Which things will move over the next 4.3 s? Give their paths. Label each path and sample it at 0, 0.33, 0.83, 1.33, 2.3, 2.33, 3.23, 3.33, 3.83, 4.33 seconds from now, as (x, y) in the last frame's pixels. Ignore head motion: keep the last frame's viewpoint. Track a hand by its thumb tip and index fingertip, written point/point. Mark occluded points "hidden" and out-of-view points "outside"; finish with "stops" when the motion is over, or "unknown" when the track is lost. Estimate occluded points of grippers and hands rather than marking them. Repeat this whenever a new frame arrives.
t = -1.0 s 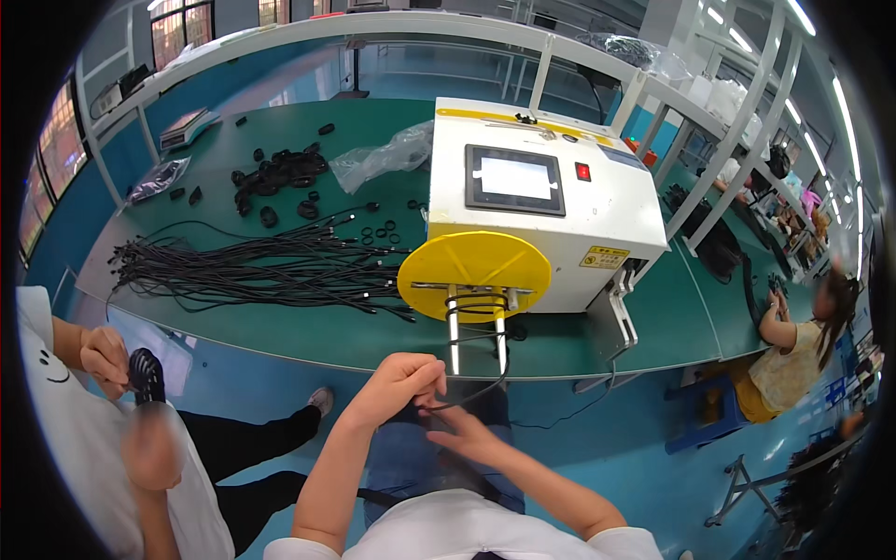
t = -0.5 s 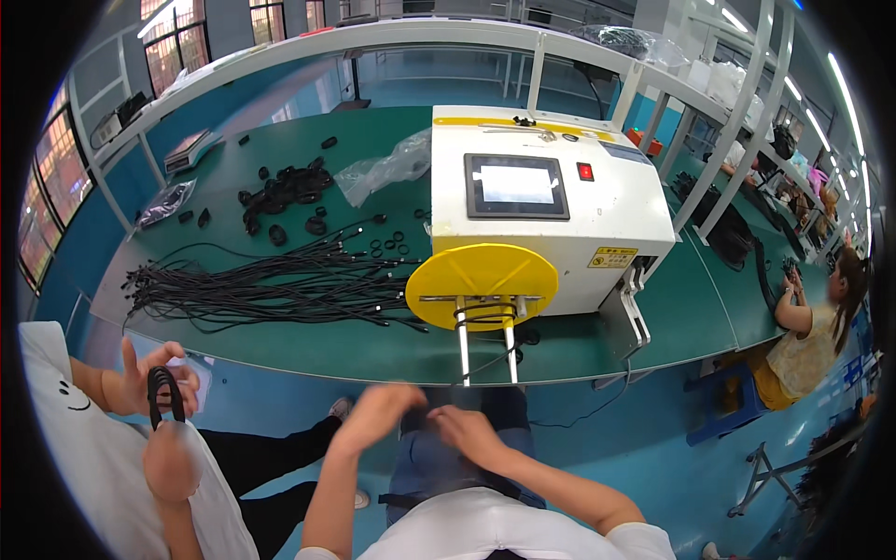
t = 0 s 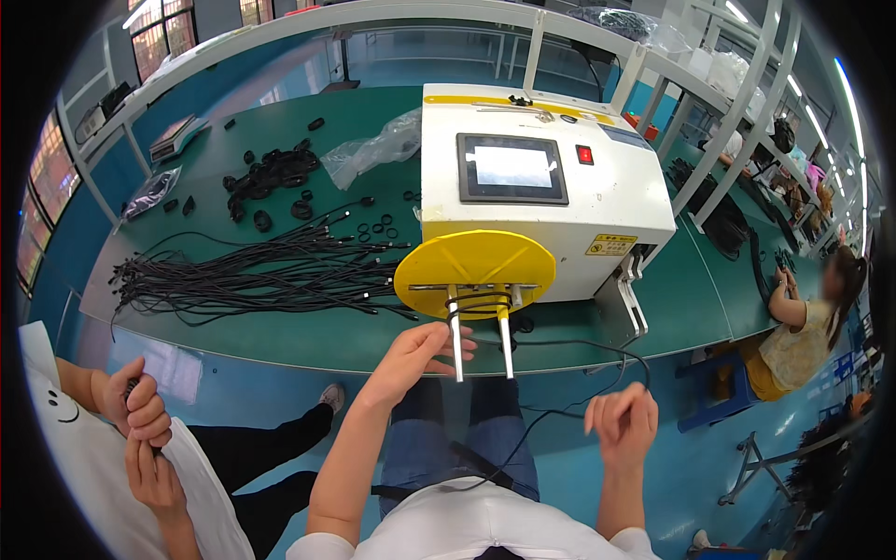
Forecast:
black cable: (588, 346) (454, 335) (431, 343) (330, 311) (344, 326) (344, 325) (485, 318) (454, 309) (482, 316) (489, 315)
left hand: (447, 320)/(469, 335) (434, 346)/(441, 344) (426, 410)/(421, 412) (317, 324)/(327, 333) (317, 336)/(324, 348) (316, 335)/(324, 348) (438, 377)/(440, 363) (399, 378)/(399, 366) (440, 360)/(431, 358) (476, 341)/(468, 336)
right hand: (620, 406)/(594, 424) (441, 445)/(438, 421) (485, 417)/(480, 394) (488, 406)/(481, 386) (442, 404)/(432, 397) (443, 404)/(433, 398) (460, 418)/(448, 408) (457, 430)/(444, 420) (454, 445)/(436, 432) (513, 347)/(508, 314)

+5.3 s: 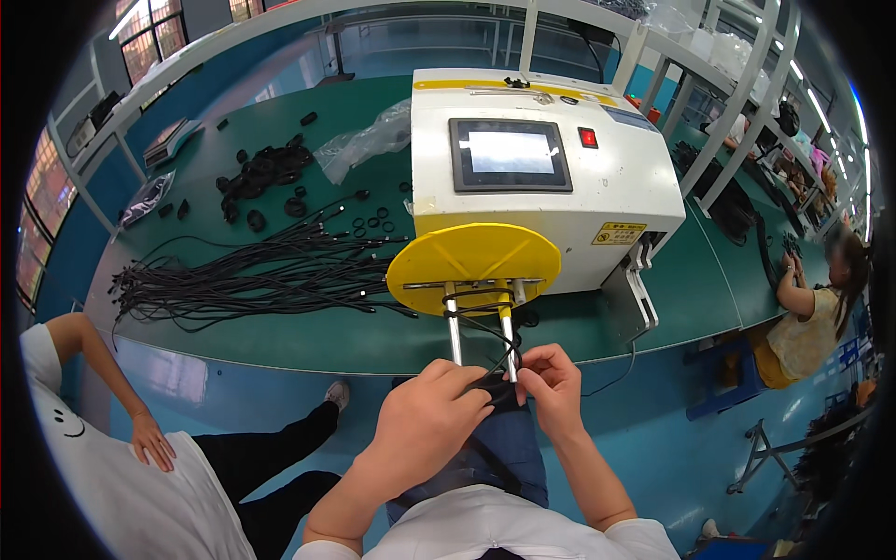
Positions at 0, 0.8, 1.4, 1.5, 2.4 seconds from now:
black cable: (487, 336) (481, 314) (510, 356) (511, 363) (382, 369)
left hand: (483, 411)/(485, 397) (421, 475)/(440, 453) (516, 430)/(511, 428) (503, 440)/(497, 438) (345, 418)/(340, 418)
right hand: (520, 377)/(523, 360) (492, 427)/(484, 420) (524, 382)/(515, 369) (532, 377)/(523, 359) (409, 328)/(414, 346)

